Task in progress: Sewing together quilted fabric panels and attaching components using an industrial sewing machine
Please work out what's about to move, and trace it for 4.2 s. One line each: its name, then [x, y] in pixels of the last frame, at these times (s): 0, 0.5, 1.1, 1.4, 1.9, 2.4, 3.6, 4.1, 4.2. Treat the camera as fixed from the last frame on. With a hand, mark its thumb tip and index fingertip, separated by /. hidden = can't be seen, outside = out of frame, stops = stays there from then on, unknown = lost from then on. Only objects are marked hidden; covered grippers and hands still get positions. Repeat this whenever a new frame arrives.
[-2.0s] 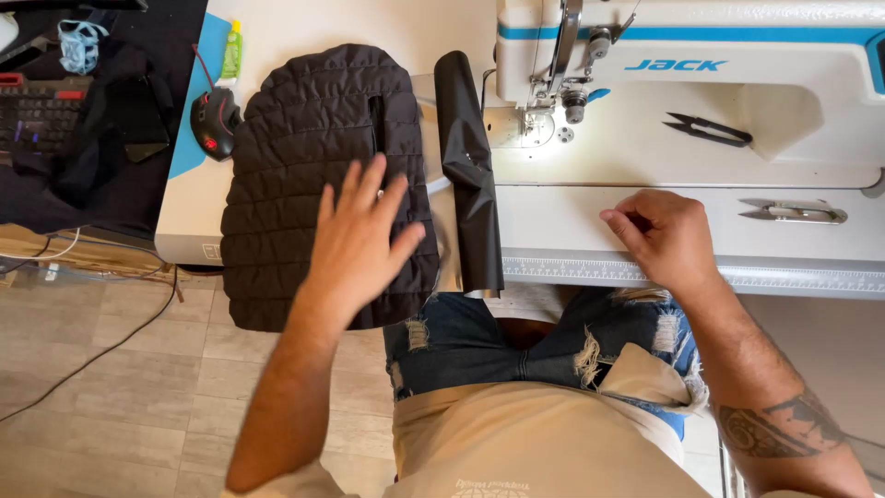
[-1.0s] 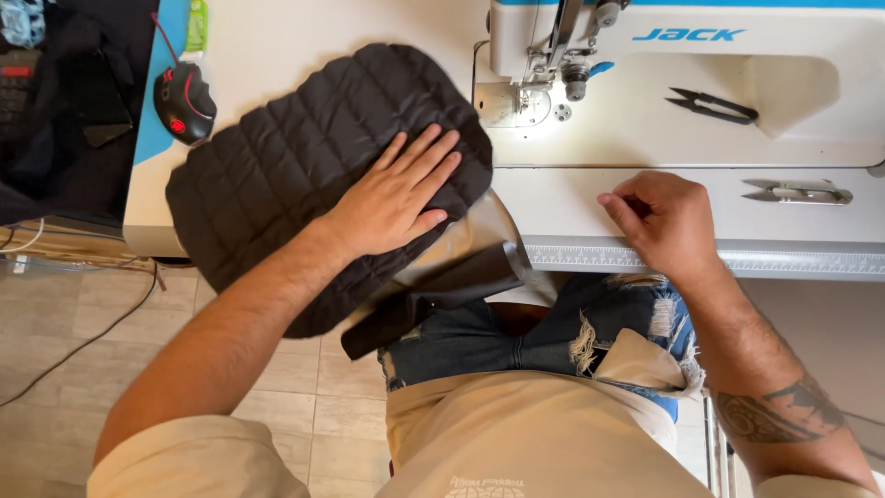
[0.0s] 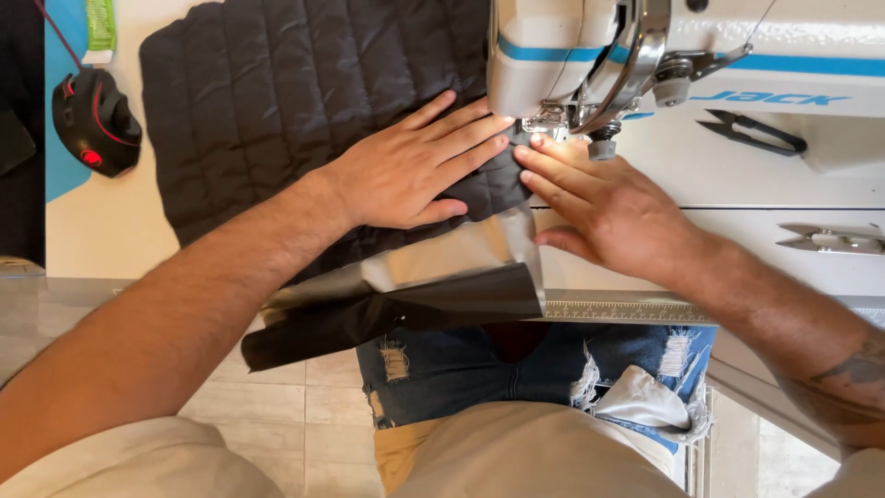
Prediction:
black quilted fabric panel with zipper and attached lining: [339, 125] [404, 131] [405, 120] [405, 116] [415, 95] [417, 100] [395, 127] stops
left hand: [465, 209]/[505, 140] [483, 212]/[491, 124] [466, 119]/[489, 64] [476, 47]/[515, 40] [477, 28]/[519, 32] [443, 86]/[456, 75] [505, 162]/[517, 153] [507, 173]/[520, 162] [511, 188]/[525, 169]
right hand: [533, 241]/[526, 174] [575, 247]/[582, 189] [593, 177]/[595, 154] [582, 185]/[589, 153] [582, 186]/[587, 156] [581, 184]/[586, 160] [602, 181]/[596, 168] [588, 183]/[593, 166] [567, 197]/[564, 171]

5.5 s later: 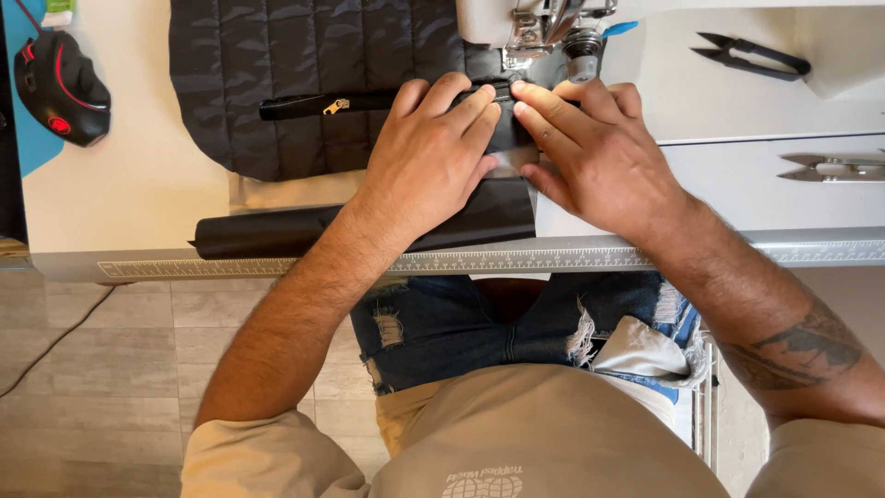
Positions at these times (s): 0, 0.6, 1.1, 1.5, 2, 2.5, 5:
black quilted fabric panel with zipper and attached lining: [362, 76] [362, 78] [358, 78] [363, 77] [363, 77] [357, 76] [348, 49]
left hand: [492, 163]/[488, 109] [491, 137]/[495, 93] [498, 109]/[483, 101] [488, 111]/[477, 95] [474, 83]/[472, 99] [474, 78]/[464, 96] [480, 102]/[490, 81]
right hand: [524, 167]/[521, 108] [524, 164]/[523, 108] [527, 152]/[532, 121] [542, 124]/[539, 130] [551, 120]/[541, 136] [539, 135]/[523, 110] unknown

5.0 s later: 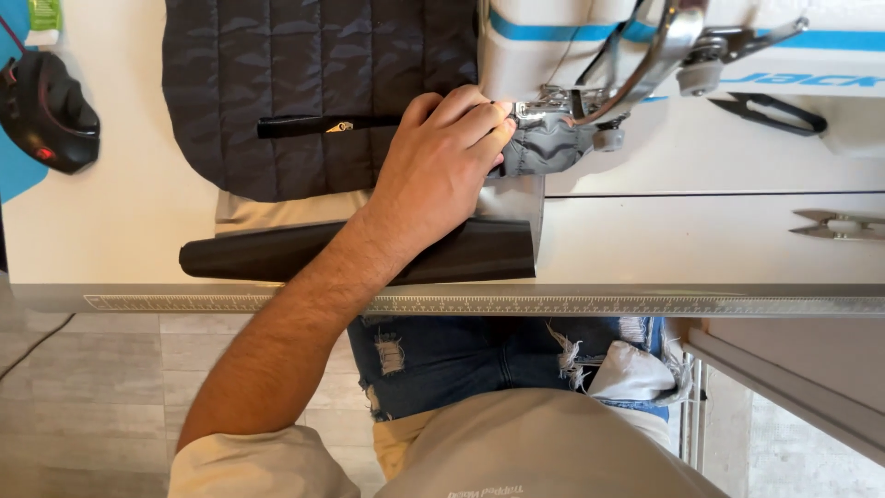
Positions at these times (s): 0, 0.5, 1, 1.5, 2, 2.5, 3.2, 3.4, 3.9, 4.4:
black quilted fabric panel with zipper and attached lining: [359, 94] [361, 94] [366, 102] [376, 100] [368, 99] [362, 109] [368, 119] stops

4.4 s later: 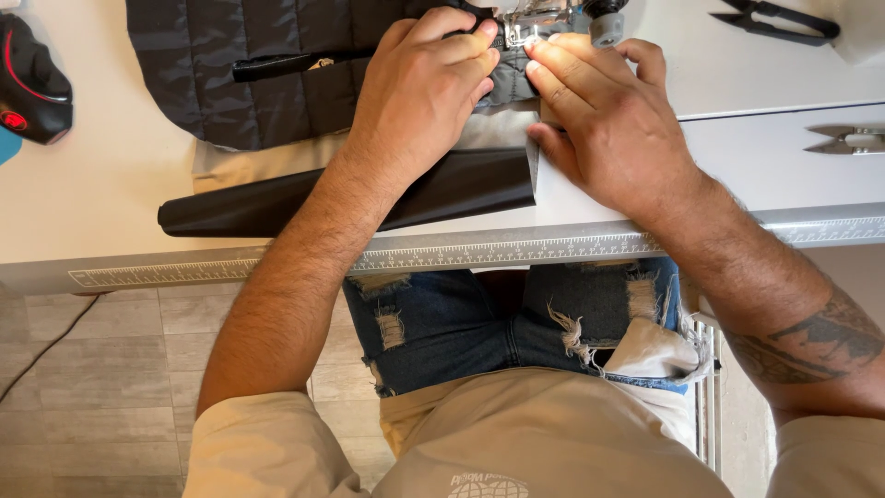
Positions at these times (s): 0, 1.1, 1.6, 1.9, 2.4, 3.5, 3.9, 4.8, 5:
black quilted fabric panel with zipper and attached lining: [343, 50] [344, 45] [344, 41] [344, 41] [339, 24] [393, 184] [395, 160] [434, 164] [438, 164]
left hand: [487, 84]/[489, 58] [487, 78]/[491, 45] [489, 75]/[487, 53] [489, 75]/[491, 46] [427, 57]/outside [469, 358]/[429, 284] [476, 89]/[478, 41] [481, 14]/[476, 25] [468, 8]/[463, 16]
right hand: [535, 125]/[532, 70] [539, 118]/[535, 67] [607, 80]/outside [588, 81]/outside [612, 81]/[596, 64] [745, 62]/[693, 35] [557, 190]/[560, 155] [538, 198]/[538, 150] [539, 197]/[539, 151]

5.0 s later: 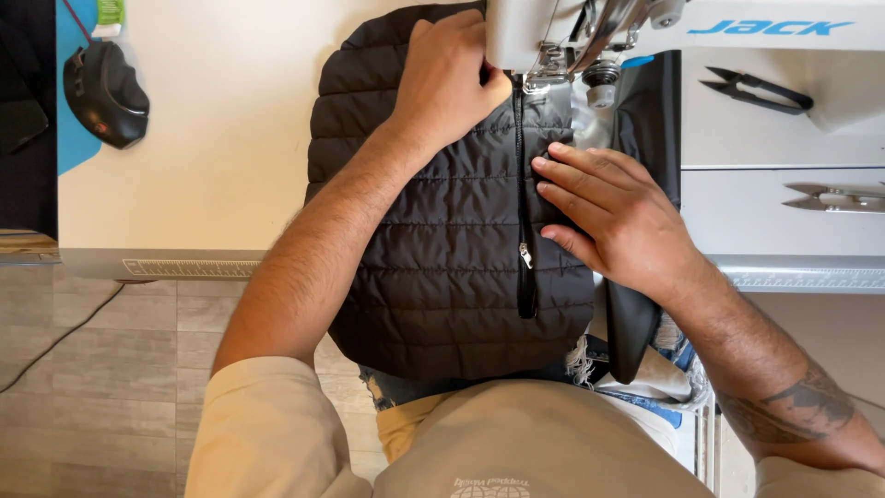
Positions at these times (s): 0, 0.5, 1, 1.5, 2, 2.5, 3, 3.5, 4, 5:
left hand: [488, 67]/[484, 73] [504, 75]/[500, 78] [444, 30]/[433, 42] [471, 89]/[472, 65] [479, 100]/[481, 70] [299, 72]/[290, 60] [505, 116]/[506, 62] [503, 114]/[509, 61] [502, 114]/[507, 63] [500, 181]/[517, 147]
right hand: [538, 229]/[540, 189] [537, 230]/[540, 189] [538, 230]/[540, 191] [538, 232]/[540, 190] [536, 233]/[539, 191] [539, 229]/[542, 186] [541, 231]/[535, 187] [525, 211]/[524, 154] [528, 211]/[525, 155] [540, 209]/[536, 192]

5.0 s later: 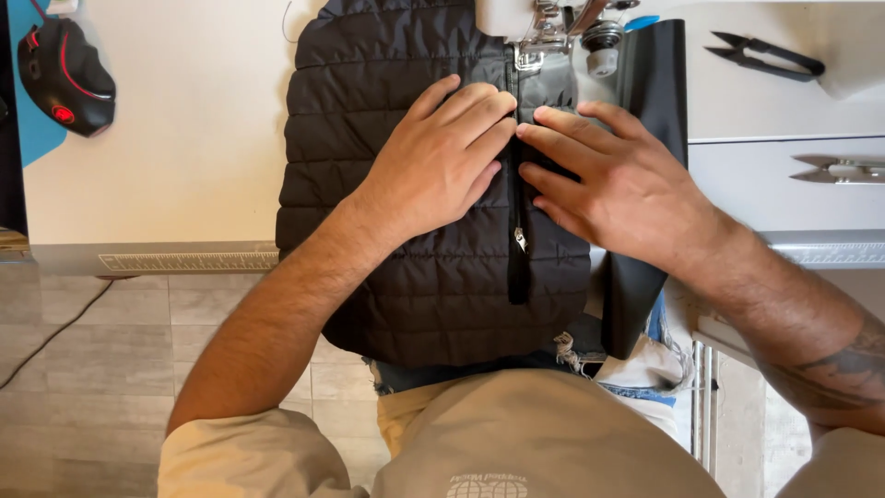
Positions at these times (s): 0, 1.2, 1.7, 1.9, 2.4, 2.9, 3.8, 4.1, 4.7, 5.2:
black quilted fabric panel with zipper and attached lining: [440, 177] [441, 175] [439, 173] [438, 167] [437, 168] [439, 168] [434, 164] [432, 152] [430, 126] [426, 123]
left hand: [495, 165]/[512, 128] [508, 179]/[513, 122] [503, 163]/[514, 114] [502, 155]/[514, 108] [507, 195]/[510, 132] [506, 208]/[513, 150] [511, 207]/[505, 150] [509, 187]/[503, 136] [505, 147]/[509, 102] [486, 161]/[488, 119]
right hand: [538, 193]/[533, 176] [535, 185]/[526, 150] [533, 178]/[526, 142] [536, 172]/[527, 135] [540, 209]/[529, 169] [537, 223]/[528, 186] [537, 217]/[525, 176] [538, 201]/[525, 162] [538, 166]/[526, 126] [542, 198]/[533, 156]

